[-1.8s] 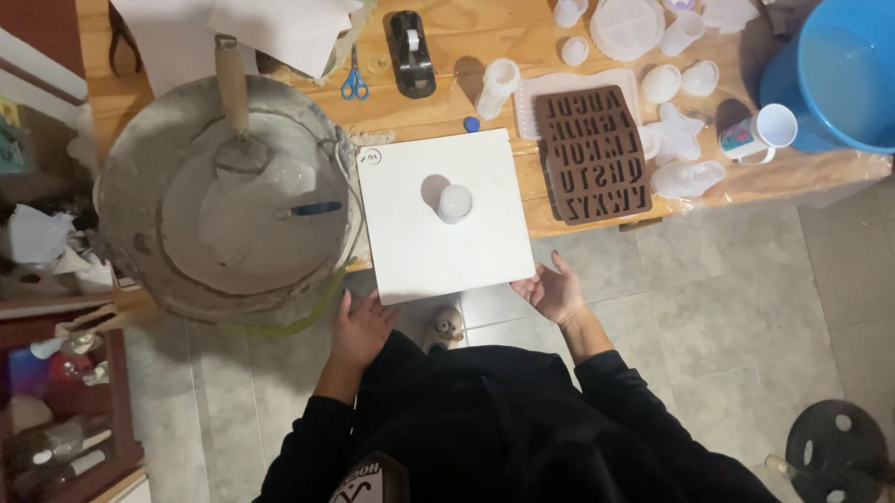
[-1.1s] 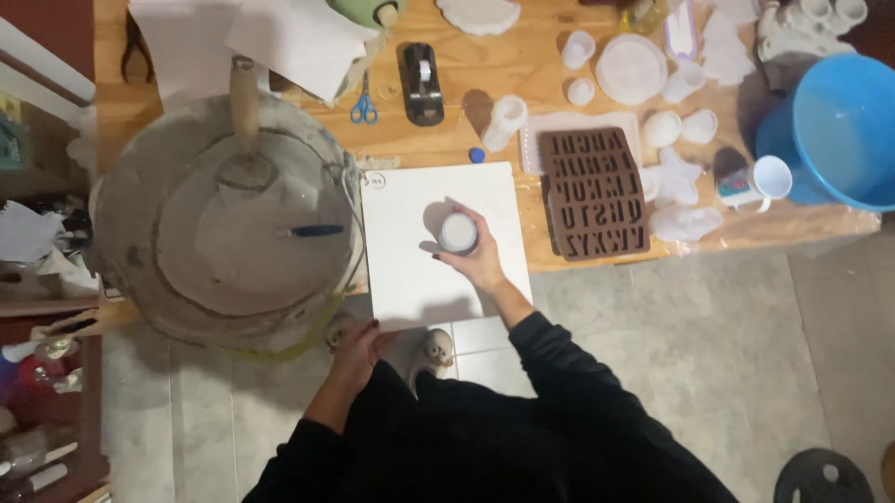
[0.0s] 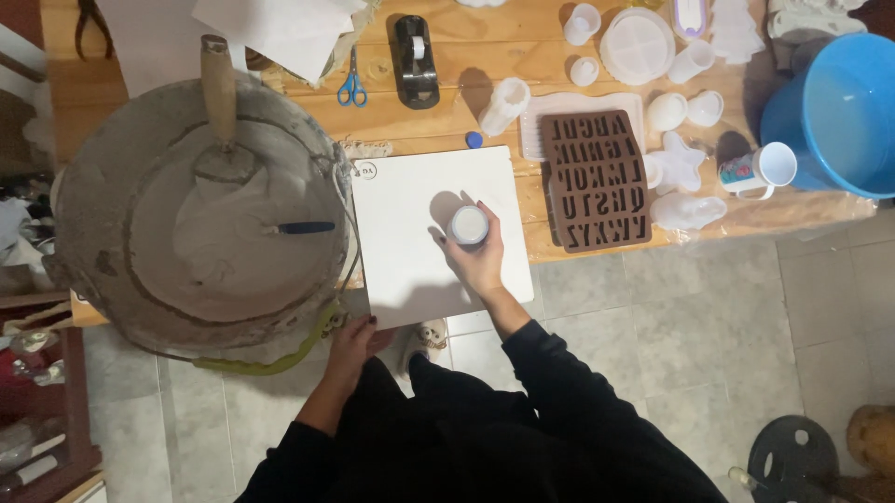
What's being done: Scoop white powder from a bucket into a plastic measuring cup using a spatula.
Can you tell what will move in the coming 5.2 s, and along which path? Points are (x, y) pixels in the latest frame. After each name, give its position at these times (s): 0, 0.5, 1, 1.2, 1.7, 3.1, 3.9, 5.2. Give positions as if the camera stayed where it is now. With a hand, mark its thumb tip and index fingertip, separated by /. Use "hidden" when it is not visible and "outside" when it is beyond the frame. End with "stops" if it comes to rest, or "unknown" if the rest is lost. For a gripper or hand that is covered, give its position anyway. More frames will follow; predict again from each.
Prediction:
left hand: (373, 323)/(380, 317) (461, 245)/(463, 202) (455, 240)/(462, 210) (454, 242)/(459, 212) (454, 240)/(457, 210) (453, 249)/(456, 220) (442, 254)/(444, 221) (446, 260)/(442, 230)
right hand: (447, 237)/(478, 203) (470, 244)/(479, 208) (469, 247)/(475, 212) (470, 245)/(476, 210) (470, 247)/(477, 212) (466, 251)/(476, 216) (466, 261)/(482, 226) (457, 300)/(472, 271)

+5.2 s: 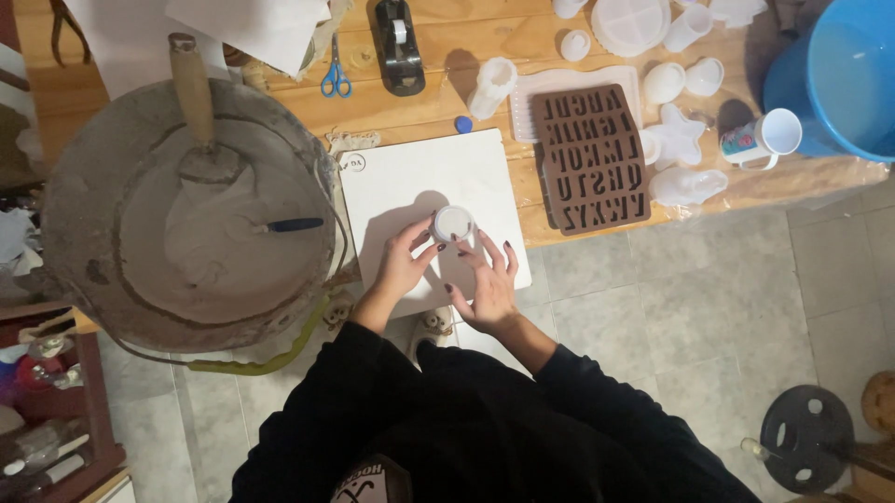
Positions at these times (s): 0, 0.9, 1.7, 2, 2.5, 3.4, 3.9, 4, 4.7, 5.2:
left hand: (440, 247)/(435, 216) (410, 286)/(404, 257) (339, 312)/(325, 301) (379, 288)/(369, 260) (430, 247)/(425, 208) (430, 255)/(427, 220) (434, 259)/(428, 219) (436, 262)/(429, 218) (444, 253)/(433, 214) (445, 247)/(432, 209)
right hand: (452, 287)/(465, 258) (457, 287)/(476, 237) (347, 299)/(339, 289) (441, 282)/(450, 259) (487, 221)/(470, 207) (482, 234)/(478, 213) (480, 236)/(478, 214) (479, 237)/(479, 214) (452, 252)/(468, 206) (447, 247)/(466, 203)

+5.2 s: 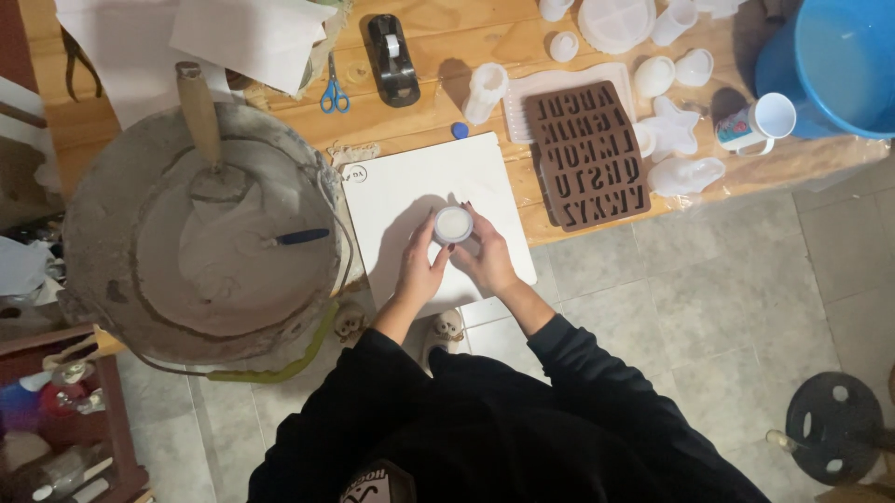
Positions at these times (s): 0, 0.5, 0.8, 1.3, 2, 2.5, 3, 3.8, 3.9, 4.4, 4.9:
small translucent cylindrical mold filled with white plaster: (452, 226) (455, 224) (449, 223) (462, 225) (588, 316) (605, 327) (608, 329) (607, 344) (608, 354) (602, 362) (578, 357)
left hand: (448, 247)/(434, 211) (450, 247)/(437, 211) (458, 243)/(433, 200) (483, 228)/(459, 207) (603, 325)/(580, 232) (604, 339)/(571, 260) (606, 337)/(573, 261) (605, 349)/(573, 274) (617, 361)/(582, 271) (630, 351)/(608, 302) (608, 340)/(582, 305)
right hand: (450, 248)/(466, 203) (453, 245)/(464, 204) (466, 249)/(477, 205) (514, 241)/(497, 234) (635, 278)/(561, 249) (663, 295)/(573, 263) (661, 303)/(588, 265) (658, 316)/(580, 283) (659, 320)/(575, 285) (643, 317)/(578, 300) (629, 303)/(579, 302)

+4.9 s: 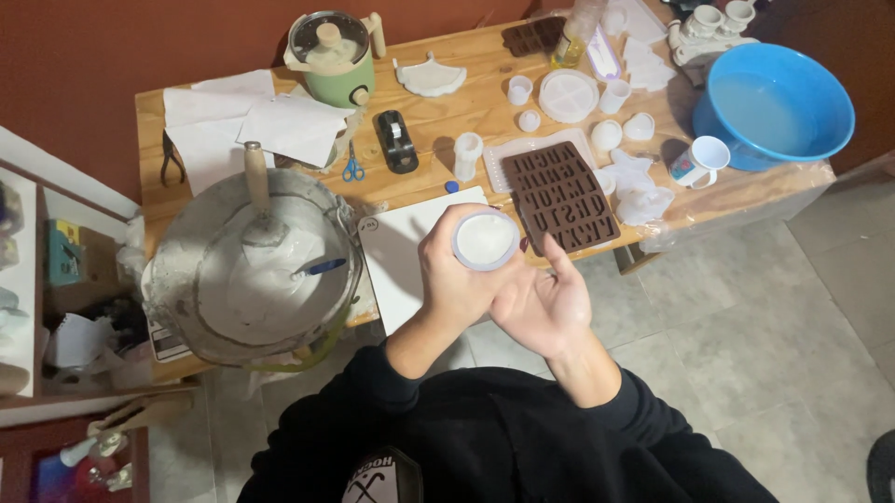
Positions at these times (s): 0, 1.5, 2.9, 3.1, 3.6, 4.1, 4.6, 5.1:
left hand: (520, 245)/(491, 217) (509, 249)/(482, 221) (508, 243)/(480, 214) (508, 241)/(479, 214) (507, 243)/(477, 214) (506, 241)/(477, 212) (510, 259)/(488, 224) (513, 253)/(474, 223)
right hand: (546, 236)/(503, 233) (546, 233)/(484, 238) (543, 233)/(490, 234) (543, 230)/(487, 233) (545, 232)/(487, 237) (542, 243)/(499, 246) (544, 240)/(492, 249) (523, 255)/(477, 242)

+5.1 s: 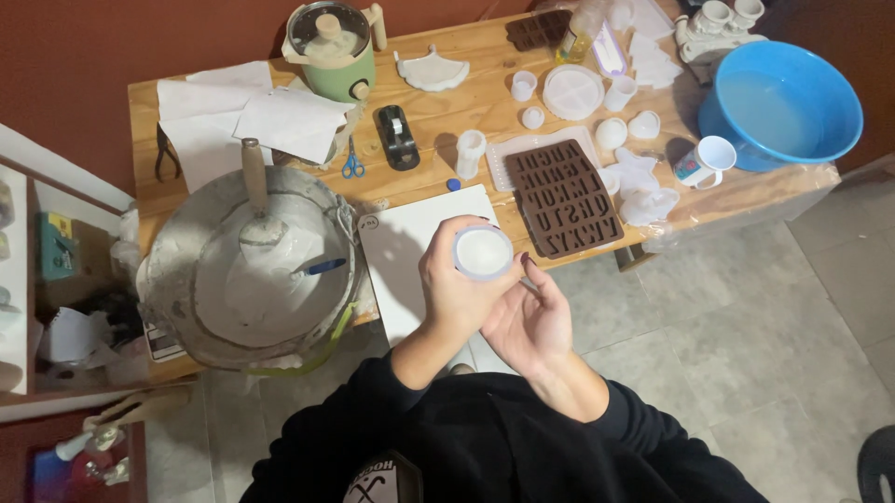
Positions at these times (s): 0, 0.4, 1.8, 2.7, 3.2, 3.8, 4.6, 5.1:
small translucent cylindrical mold filled with white plaster: (482, 253) (478, 258) (475, 261) (481, 266) (513, 274) (531, 278) (524, 272) (524, 270)
left hand: (520, 256)/(481, 225) (514, 259)/(481, 230) (512, 263)/(483, 234) (516, 271)/(491, 238) (549, 277)/(526, 244) (564, 287)/(544, 252) (558, 279)/(534, 244) (558, 276)/(532, 242)
right hand: (531, 258)/(483, 244) (527, 256)/(482, 254) (540, 244)/(495, 255) (554, 248)/(486, 258) (593, 260)/(537, 271) (611, 272)/(552, 281) (594, 261)/(539, 263) (589, 260)/(538, 274)

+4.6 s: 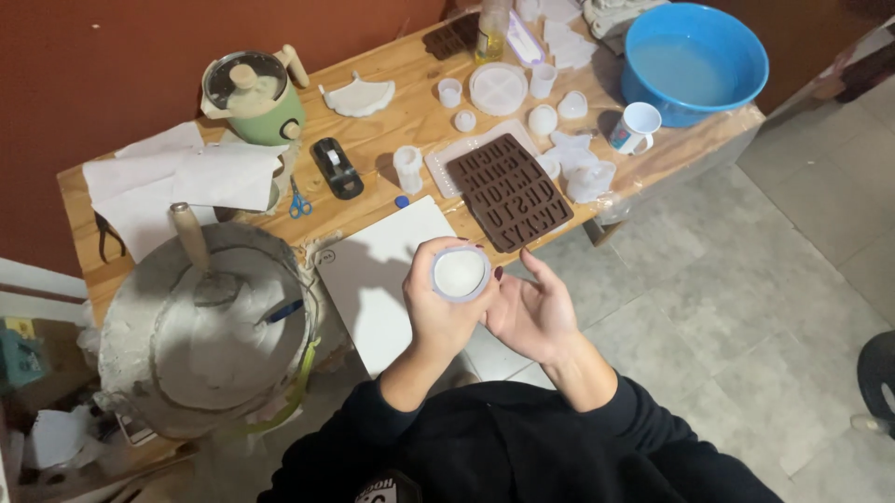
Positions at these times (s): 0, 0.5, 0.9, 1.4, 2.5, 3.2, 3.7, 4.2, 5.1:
small translucent cylindrical mold filled with white plaster: (460, 274) (460, 271) (469, 275) (459, 277) (456, 273) (458, 270) (438, 263) (349, 128) (357, 133)
left hand: (495, 273)/(463, 245) (494, 270)/(461, 244) (501, 286)/(479, 253) (495, 276)/(462, 250) (488, 277)/(462, 253) (491, 274)/(463, 249) (467, 258)/(442, 237) (377, 121)/(349, 106) (372, 128)/(353, 120)
right hand: (528, 247)/(476, 261) (524, 248)/(478, 272) (492, 282)/(460, 280) (487, 282)/(453, 276) (516, 252)/(468, 272) (518, 247)/(463, 261) (517, 266)/(493, 255) (510, 222)/(488, 223) (516, 188)/(499, 197)

